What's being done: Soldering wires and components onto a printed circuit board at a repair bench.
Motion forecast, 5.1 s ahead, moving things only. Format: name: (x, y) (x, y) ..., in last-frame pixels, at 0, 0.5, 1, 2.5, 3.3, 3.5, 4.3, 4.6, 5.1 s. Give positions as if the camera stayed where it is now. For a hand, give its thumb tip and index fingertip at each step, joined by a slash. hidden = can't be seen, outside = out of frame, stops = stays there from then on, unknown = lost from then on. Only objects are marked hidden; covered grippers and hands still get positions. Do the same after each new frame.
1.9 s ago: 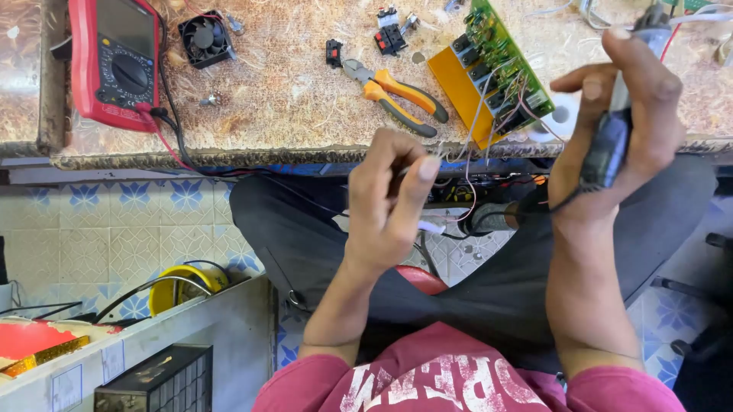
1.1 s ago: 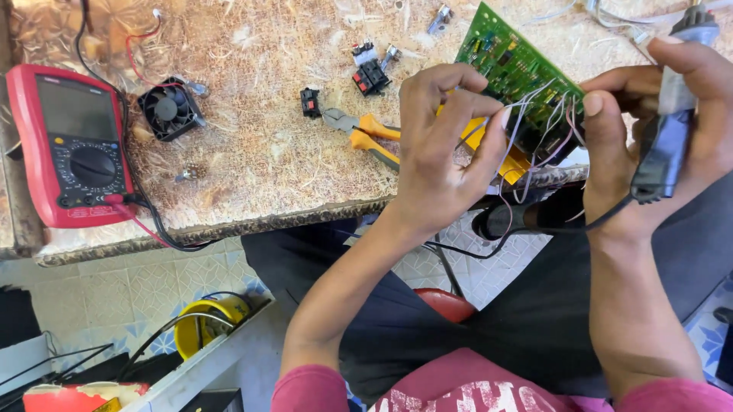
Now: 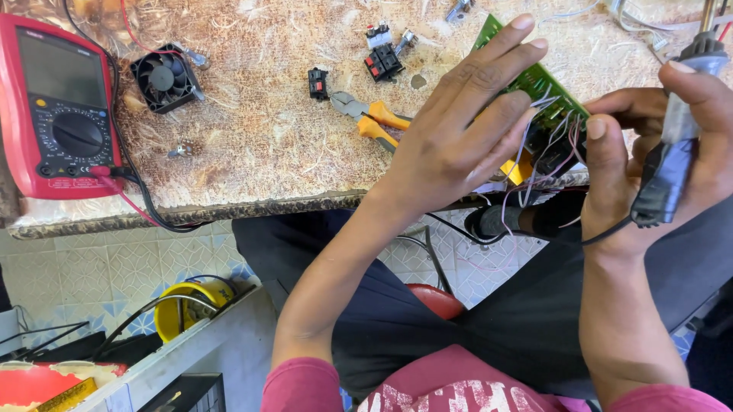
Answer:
white ribbon wire: (526, 132) (526, 138) (527, 143) (532, 143) (533, 143) (535, 142) (535, 146) stops
left hand: (534, 107)/(526, 108) (520, 128)/(526, 114) (521, 127)/(527, 109) (521, 124)/(529, 111) (529, 123)/(527, 110) (530, 122)/(526, 114) (530, 124)/(531, 113) (534, 120)/(534, 113) (533, 115)/(537, 104)
right hand: (596, 115)/(664, 74) (596, 122)/(660, 83) stops

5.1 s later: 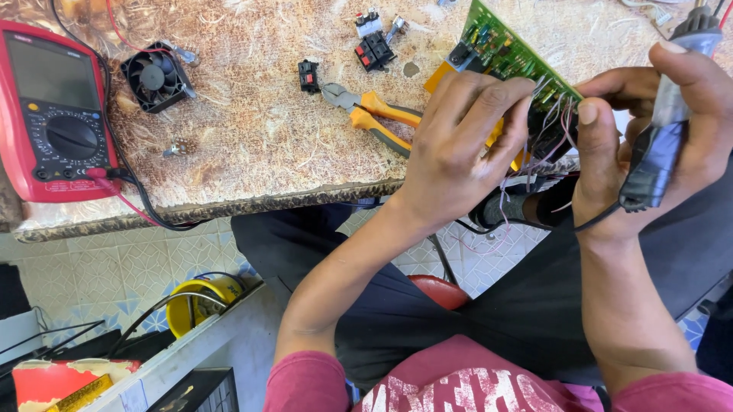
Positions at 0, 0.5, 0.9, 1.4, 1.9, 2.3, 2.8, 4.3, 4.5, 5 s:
green circuit board with orange heatsink: (517, 74) (518, 75) (518, 74) (519, 72) (521, 71) (537, 73) (533, 90) (536, 84) stops
soldering iron: (673, 87) (673, 90) (672, 90) (674, 90) (675, 92) (671, 100) (647, 113) (587, 152) (592, 151) (585, 156)
white ribbon wire: (528, 133) (529, 141) (529, 144) (528, 143) (530, 143) (533, 156) (506, 159) stops
left hand: (525, 98)/(527, 85) (525, 97)/(530, 85) (526, 98)/(531, 84) (530, 98)/(528, 84) (531, 85)/(526, 85) (529, 84)/(532, 84) (512, 95)/(515, 87) (496, 95)/(494, 93) (499, 93)/(495, 91) (500, 102)/(498, 93)
right hand: (592, 103)/(658, 60) (590, 103)/(657, 60) (592, 103)/(657, 59) (593, 102)/(660, 60) (595, 105)/(658, 66) (589, 111)/(657, 71) (572, 164)/(615, 116) (533, 188)/(584, 164) (545, 181)/(588, 162) (531, 185)/(589, 166)

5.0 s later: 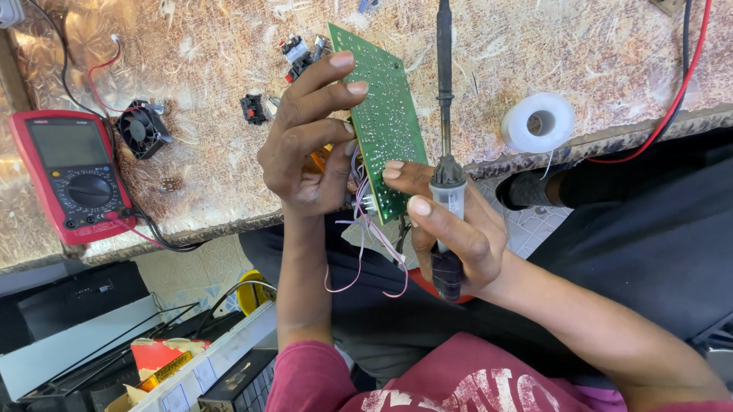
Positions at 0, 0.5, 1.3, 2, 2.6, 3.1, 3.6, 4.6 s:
green circuit board with orange heatsink: (381, 121) (378, 127) (388, 133) (390, 134) (392, 135) (391, 134) (390, 133) (379, 120)
soldering iron: (448, 185) (436, 178) (557, 292) (548, 277) (536, 270) (512, 261) (498, 259) (550, 157)
white ribbon wire: (359, 195) (357, 203) (364, 208) (364, 206) (365, 209) (364, 209) (364, 207) (356, 193)
right hand: (415, 212)/(421, 207) (417, 216)/(408, 194) (532, 308)/(534, 297) (524, 292)/(525, 283) (514, 280)/(509, 273) (495, 258)/(485, 259) (495, 269)/(470, 258) (584, 193)/(588, 144)

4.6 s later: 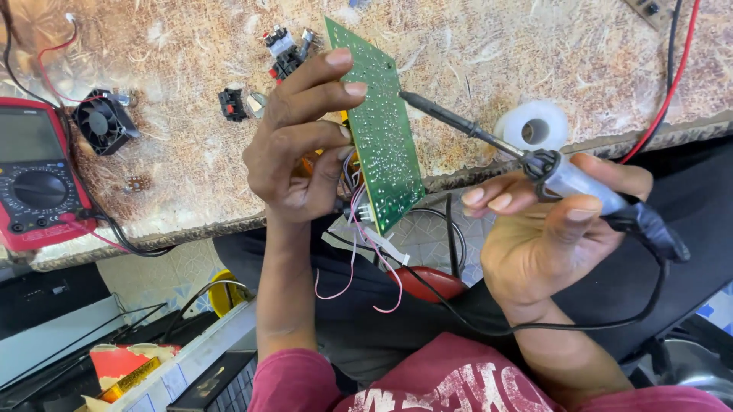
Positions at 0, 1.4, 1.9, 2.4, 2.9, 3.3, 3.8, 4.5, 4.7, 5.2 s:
green circuit board with orange heatsink: (379, 128) (370, 131) (370, 132) (370, 132) (370, 131) (368, 132) (365, 146) (364, 150) (364, 150) (370, 152)
soldering iron: (552, 172) (515, 185) (506, 201) (513, 208) (537, 197) (668, 232) (649, 280) (619, 271) (627, 273) (677, 209)
white ribbon wire: (353, 206) (346, 221) (346, 222) (345, 222) (345, 224) (343, 227) (338, 228) (337, 229) (336, 230) (338, 241)
left hand: (337, 154)/(344, 138) (333, 151)/(344, 143) (335, 152)/(345, 143) (333, 153)/(346, 145) (333, 152)/(345, 140) (332, 148)/(343, 143) (329, 157)/(335, 145) (325, 159)/(331, 146) (325, 160)/(331, 147) (334, 160)/(339, 150)
right hand: (589, 211)/(588, 160) (550, 207)/(554, 185) (537, 226)/(553, 197) (538, 229)/(565, 198) (573, 225)/(579, 199) outside/(685, 227) (678, 305)/(693, 289) (636, 302)/(651, 283) (651, 303)/(666, 286) outside/(710, 214)

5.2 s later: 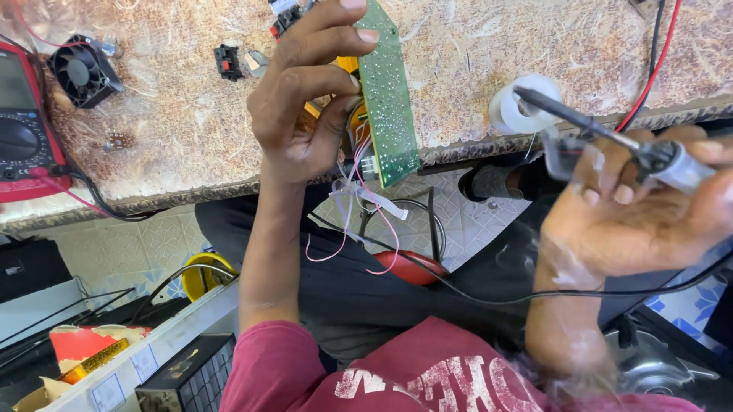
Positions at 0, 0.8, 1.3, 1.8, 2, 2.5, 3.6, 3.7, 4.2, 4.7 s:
soldering iron: (670, 162) (536, 111) (524, 111) (522, 110) (521, 111) (524, 111) (522, 108) (522, 107) (565, 101) (574, 101)
right hand: (724, 194)/(699, 166) (601, 96)/(568, 111) (584, 98)/(551, 109) (583, 97)/(548, 111) (580, 98)/(548, 111) (584, 99)/(551, 112) (579, 93)/(547, 111) (581, 93)/(546, 111) (632, 117)/(597, 102) (628, 117)/(601, 94)

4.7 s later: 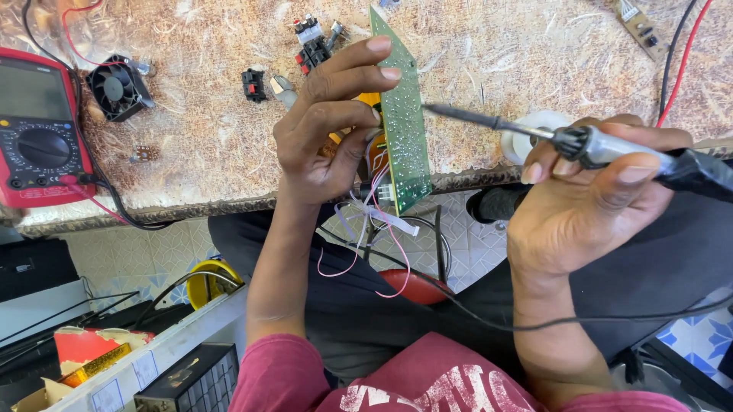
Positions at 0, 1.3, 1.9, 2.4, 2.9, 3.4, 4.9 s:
soldering iron: (586, 145) (541, 134) (546, 134) (541, 132) (539, 133) (538, 132) (561, 131)
white ribbon wire: (355, 204) (352, 207) (351, 206) (352, 206) (346, 210) (341, 220) (350, 212)
left hand: (372, 126)/(376, 122) (369, 124)/(377, 125) (368, 125)/(377, 123) (370, 122)/(378, 121) (371, 119)/(379, 125) (382, 126)/(380, 129) (387, 122)/(387, 122)
right hand: (639, 167)/(613, 139) (592, 128)/(558, 138) (597, 129)/(565, 135) (589, 126)/(564, 136) (586, 128)/(559, 135) (570, 123)/(549, 119) (610, 124)/(574, 112)

